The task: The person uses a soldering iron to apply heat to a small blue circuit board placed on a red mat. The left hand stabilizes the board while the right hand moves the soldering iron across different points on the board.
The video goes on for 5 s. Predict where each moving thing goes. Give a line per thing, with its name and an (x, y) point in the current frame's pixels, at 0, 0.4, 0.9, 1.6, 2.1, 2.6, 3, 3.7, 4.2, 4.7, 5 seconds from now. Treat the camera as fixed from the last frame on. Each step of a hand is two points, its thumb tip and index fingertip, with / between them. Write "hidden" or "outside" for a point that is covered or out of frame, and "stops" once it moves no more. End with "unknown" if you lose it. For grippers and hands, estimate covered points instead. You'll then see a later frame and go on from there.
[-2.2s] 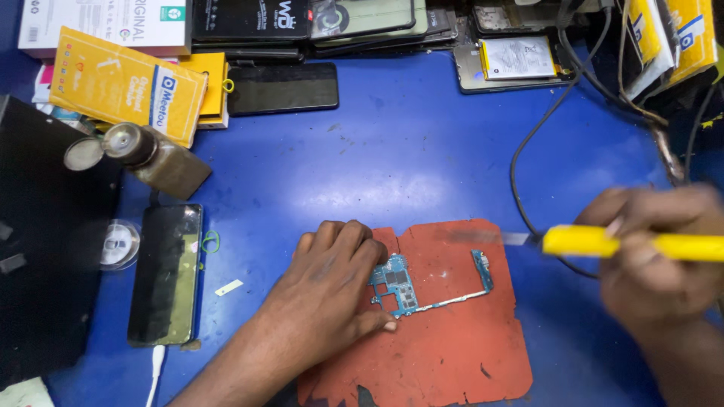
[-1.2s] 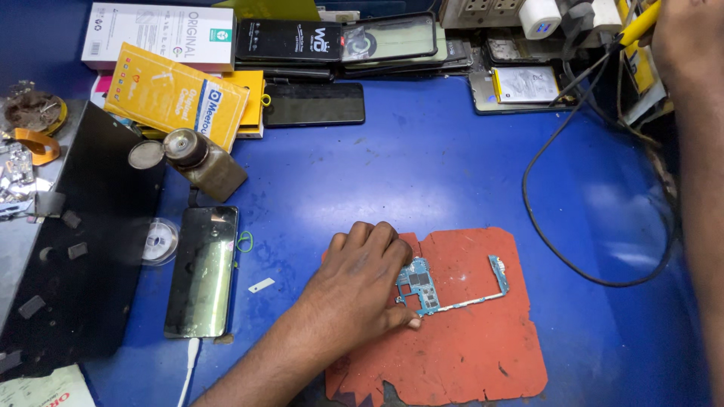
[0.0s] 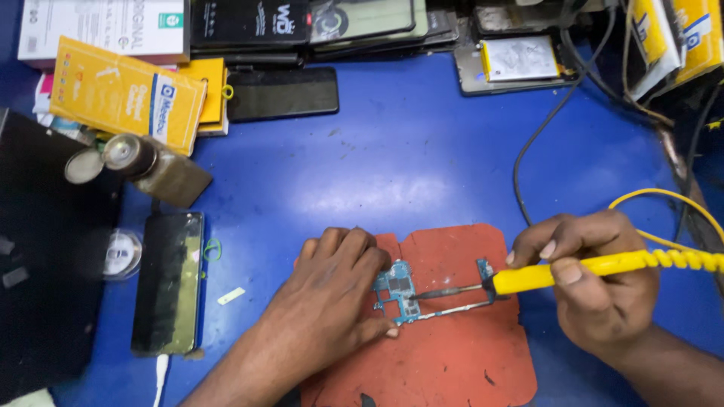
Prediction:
yellow soldering iron: (566, 272) (561, 278) (564, 276) (554, 282) (561, 284) (566, 292) (569, 291) (560, 299) stops
right hand: (564, 263)/(563, 250) (551, 269)/(555, 254) (553, 265)/(586, 248) (530, 274)/(554, 260) (491, 290)/(492, 275) (499, 288)/(502, 280) (502, 287)/(505, 278) (490, 295)/(493, 284) (491, 288)/(494, 280) stops

